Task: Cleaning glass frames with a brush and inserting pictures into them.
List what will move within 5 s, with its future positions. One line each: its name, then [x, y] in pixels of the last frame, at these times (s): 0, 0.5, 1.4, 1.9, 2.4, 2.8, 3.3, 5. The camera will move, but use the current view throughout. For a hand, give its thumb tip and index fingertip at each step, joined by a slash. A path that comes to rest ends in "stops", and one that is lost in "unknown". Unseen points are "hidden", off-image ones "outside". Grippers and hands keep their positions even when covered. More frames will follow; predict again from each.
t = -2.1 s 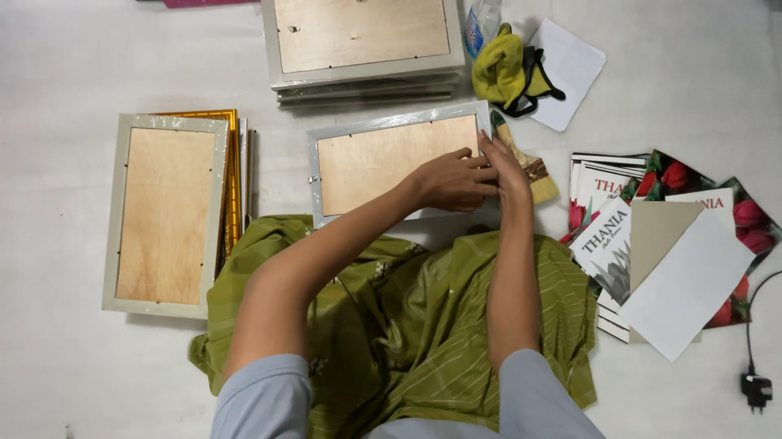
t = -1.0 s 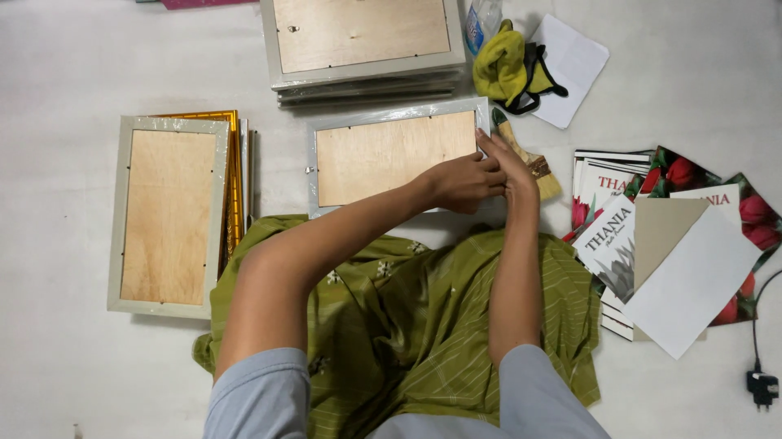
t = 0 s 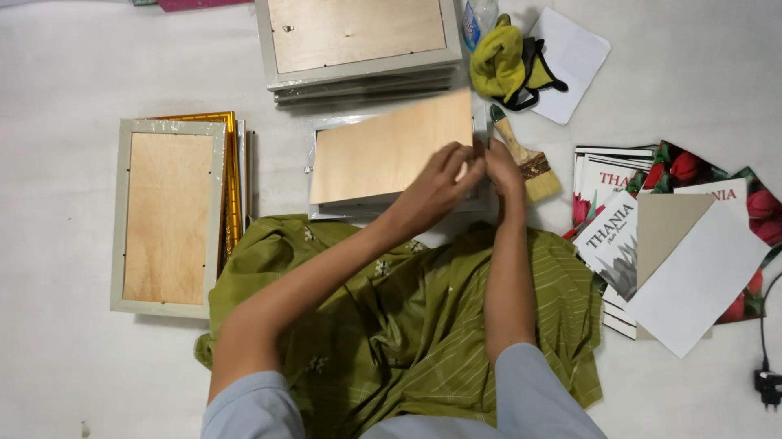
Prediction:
plywood backing board: [392, 151] [383, 159] [159, 110] [30, 193] [163, 259] [168, 267] [170, 256] [170, 256]
wide paintbrush with green-tipped handle: [527, 159] [527, 159] [527, 159] [527, 159] [527, 159] [512, 142] [535, 169] [454, 146]
left hand: [460, 172]/[481, 160] [391, 173]/[403, 154] [167, 125]/[142, 124] outside [132, 309]/[154, 319] [177, 293]/[193, 311] [350, 180]/[341, 179] [360, 189]/[353, 188]
right hand: [471, 144]/[471, 147] [463, 148]/[474, 159] [469, 149]/[484, 155] [464, 149]/[482, 154] [450, 143]/[472, 145] [495, 147]/[510, 144] [514, 168]/[552, 153] [431, 151]/[449, 166]

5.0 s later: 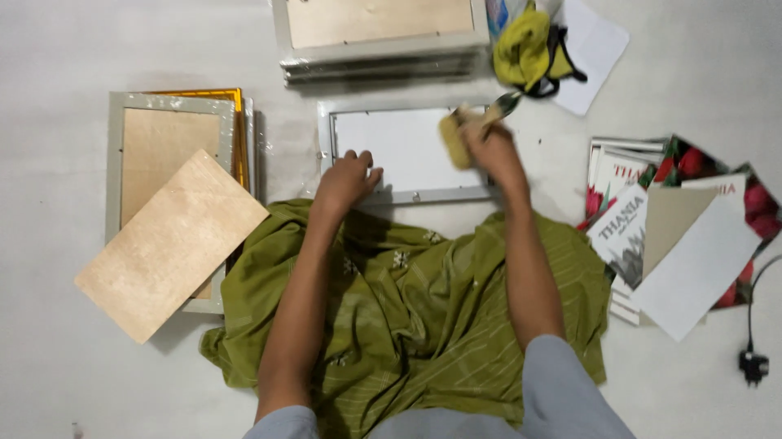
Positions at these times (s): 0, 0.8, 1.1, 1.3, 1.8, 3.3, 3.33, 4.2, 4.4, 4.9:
wide paintbrush with green-tipped handle: [477, 129] [472, 133] [510, 115] [442, 137] [462, 135] [478, 138] [483, 136] [480, 137] [483, 136] [482, 155]
left hand: [378, 172]/[368, 170] [383, 172]/[372, 165] [384, 173]/[368, 152] [389, 180]/[377, 152] [391, 184]/[377, 155] stops
right hand: [457, 134]/[471, 151] [455, 134]/[466, 95] [486, 118]/[487, 101] [418, 145]/[422, 127] [437, 145]/[437, 122] [457, 150]/[454, 128] [464, 149]/[460, 126] [456, 139]/[453, 121] [463, 140]/[458, 117] [476, 167]/[461, 150]

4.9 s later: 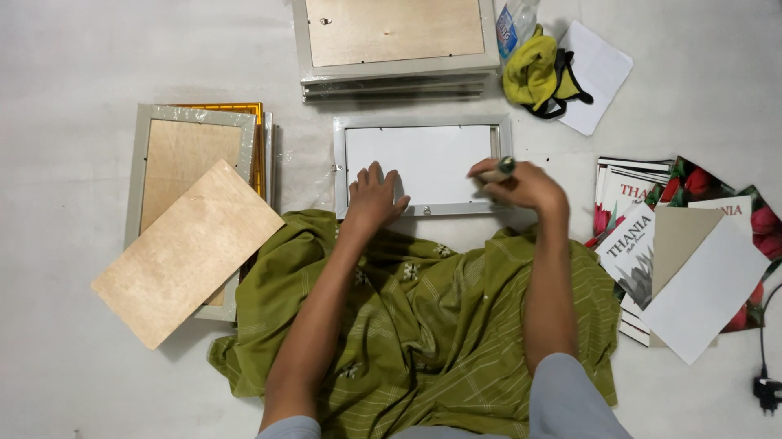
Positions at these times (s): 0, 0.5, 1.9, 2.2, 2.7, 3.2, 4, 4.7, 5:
wide paintbrush with green-tipped handle: [494, 177] [485, 162] [474, 158] [502, 160] [458, 165] [488, 150] [385, 159] [399, 133] [399, 149]
left hand: [406, 199]/[393, 176] [404, 198]/[391, 177] [400, 196]/[389, 176] [403, 195]/[391, 174] [402, 195]/[391, 176] [383, 177]/[378, 159] [328, 128]/[326, 112] [318, 124]/[313, 108] [328, 134]/[323, 122]
right hand: [486, 188]/[471, 172] [477, 178]/[474, 155] [469, 163]/[469, 151] [494, 163]/[496, 152] [453, 171]/[454, 161] [481, 151]/[484, 139] [376, 161]/[378, 152] [393, 129]/[396, 125] [393, 141]/[396, 138]

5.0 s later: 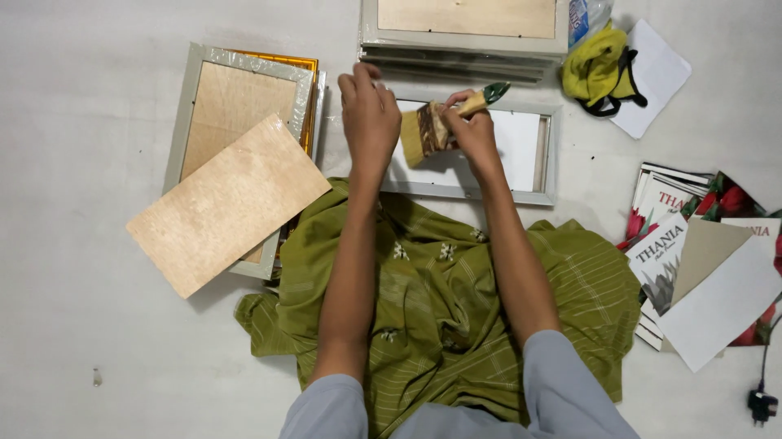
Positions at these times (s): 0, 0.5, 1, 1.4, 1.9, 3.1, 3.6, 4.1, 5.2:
wide paintbrush with green-tipped handle: [450, 121] [554, 149] [561, 144] [565, 143] [550, 139] [592, 136] [592, 132] [595, 123] [529, 136]
left hand: [382, 93]/[379, 79] [398, 136]/[388, 118] [398, 133]/[385, 122] [396, 133]/[387, 122] [393, 135]/[383, 124] [460, 175]/[463, 138] [461, 174]/[464, 139] [464, 170]/[467, 135] [464, 170]/[455, 137]
right hand: [446, 112]/[448, 109] [546, 140]/[554, 137] [556, 133]/[560, 131] [558, 134]/[563, 131] [550, 129]/[556, 124] [599, 129]/[598, 124] [594, 127]/[594, 119] [596, 122]/[595, 116] [541, 125]/[543, 120]

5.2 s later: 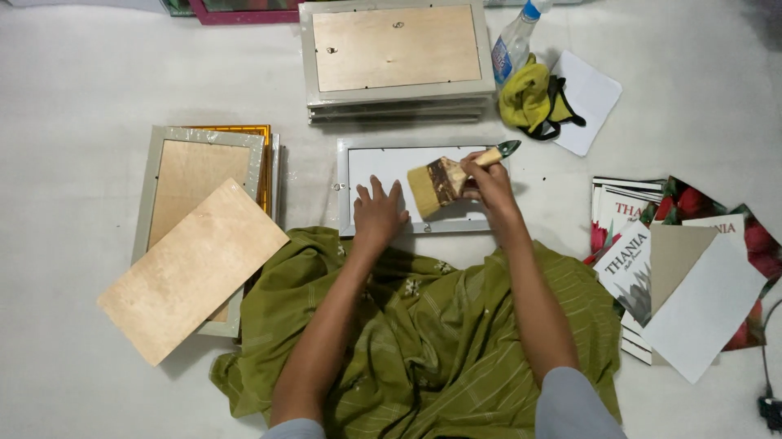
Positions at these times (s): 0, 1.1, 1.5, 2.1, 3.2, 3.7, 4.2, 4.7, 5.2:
wide paintbrush with green-tipped handle: [458, 174] [431, 181] [396, 175] [385, 167] [428, 163] [438, 183] [453, 205] [494, 135] [504, 189]
left hand: [406, 213]/[395, 184] [342, 163]/[341, 148] [338, 155]/[333, 139] [337, 153]/[333, 138] [341, 163]/[343, 146] [352, 167]/[355, 153] [364, 170]/[367, 156] [375, 174]/[377, 165] [389, 190]/[385, 182]
right hand: [466, 163]/[469, 158] [431, 178]/[435, 174] [394, 165]/[400, 164] [380, 167]/[389, 170] [420, 173]/[433, 177] [436, 189]/[440, 187] [457, 200]/[460, 202] [493, 163]/[496, 156] [492, 187]/[493, 185]

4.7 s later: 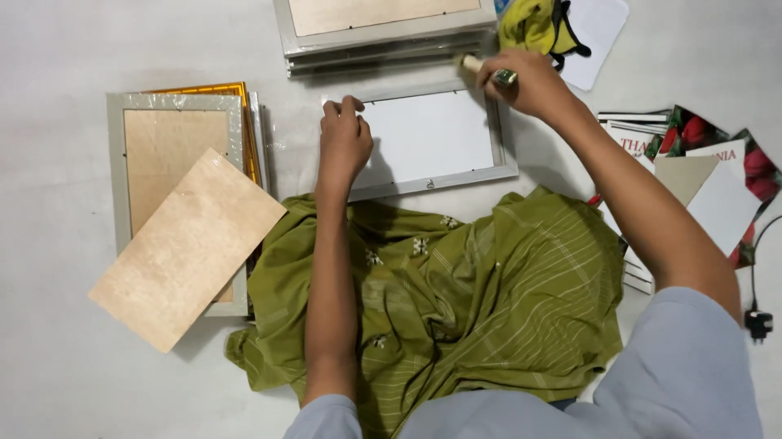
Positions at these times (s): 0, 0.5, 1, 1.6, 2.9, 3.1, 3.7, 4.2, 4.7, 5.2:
wide paintbrush with green-tipped handle: [486, 72] [499, 132] [462, 113] [506, 99] [418, 134] [501, 123] [368, 158] [377, 135] [486, 118] [439, 153]
left hand: [360, 124]/[361, 113] [375, 141]/[369, 133] [371, 143]/[370, 131] [335, 106]/[337, 84] [302, 104]/[301, 84] [306, 105]/[306, 86] [309, 104]/[311, 88] [309, 102]/[309, 87] [311, 106]/[311, 93] [325, 109]/[324, 99]
right hand: [485, 104]/[489, 96] [487, 130]/[487, 128] [462, 126]/[456, 116] [504, 94]/[502, 87] [417, 122]/[421, 120] [495, 113]/[497, 115] [360, 157]/[361, 157] [373, 127]/[375, 129] [470, 120]/[478, 116] [436, 146]/[436, 139]

